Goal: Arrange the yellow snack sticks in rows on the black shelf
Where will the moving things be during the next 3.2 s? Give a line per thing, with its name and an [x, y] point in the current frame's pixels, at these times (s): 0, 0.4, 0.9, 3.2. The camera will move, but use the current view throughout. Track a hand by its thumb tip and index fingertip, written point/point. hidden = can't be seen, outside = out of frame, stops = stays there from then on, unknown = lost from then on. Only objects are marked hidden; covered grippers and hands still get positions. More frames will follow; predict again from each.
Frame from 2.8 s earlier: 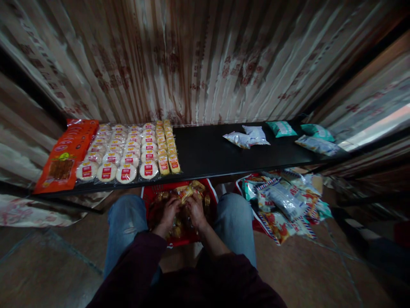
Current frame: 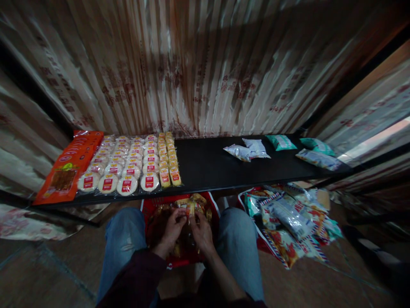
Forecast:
yellow wrapped snack stick: [191, 210] [193, 204] [195, 181] hidden
left hand: [189, 217]/[187, 212] [189, 214]/[190, 205] [189, 194]/[193, 184] unknown
right hand: [192, 214]/[191, 211] [197, 211]/[199, 203] [199, 187]/[199, 183] unknown

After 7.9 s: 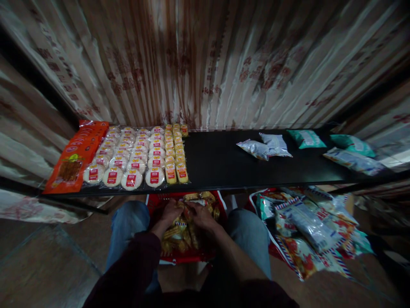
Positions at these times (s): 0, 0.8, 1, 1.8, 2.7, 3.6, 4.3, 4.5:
yellow wrapped snack stick: hidden hidden hidden [183, 211] [195, 208] [194, 211] [197, 212] [197, 213]
left hand: [182, 210]/[180, 205] [192, 218]/[190, 207] [187, 212]/[186, 206] [175, 204]/[176, 203] [190, 210]/[188, 210] [191, 222]/[189, 216] [194, 226]/[198, 221] [195, 226]/[197, 219]
right hand: [189, 211]/[185, 205] [199, 204]/[195, 201] [199, 211]/[193, 204] [187, 212]/[184, 203] [201, 200]/[200, 199] [206, 202]/[201, 206] stops

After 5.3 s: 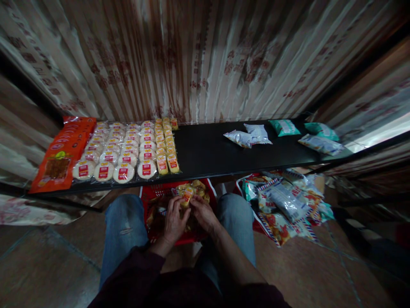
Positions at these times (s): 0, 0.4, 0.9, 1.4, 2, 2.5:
yellow wrapped snack stick: [186, 199] [187, 198] [190, 197] [190, 196] [189, 197] [193, 184]
left hand: [186, 209]/[186, 201] [187, 210]/[186, 201] [184, 209]/[188, 201] [184, 210]/[190, 201] [186, 209]/[188, 199] [190, 201]/[193, 191]
right hand: [190, 200]/[191, 197] [191, 201]/[192, 198] [192, 199]/[193, 196] [193, 198]/[193, 195] [191, 199]/[192, 195] [196, 189]/[195, 184]

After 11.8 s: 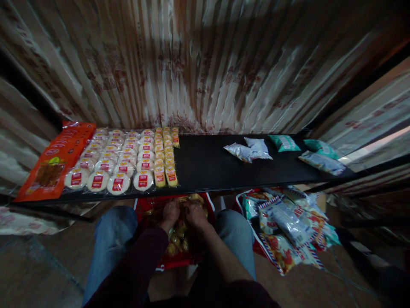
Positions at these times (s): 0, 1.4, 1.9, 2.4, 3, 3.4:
yellow wrapped snack stick: hidden [178, 199] [187, 208] [187, 212] [179, 215] [179, 219]
left hand: [176, 204]/[179, 201] [169, 209]/[172, 209] [181, 221]/[184, 221] [179, 225]/[182, 221] [163, 216]/[165, 212] [170, 217]/[170, 211]
right hand: [188, 210]/[183, 208] [187, 197]/[186, 199] unknown

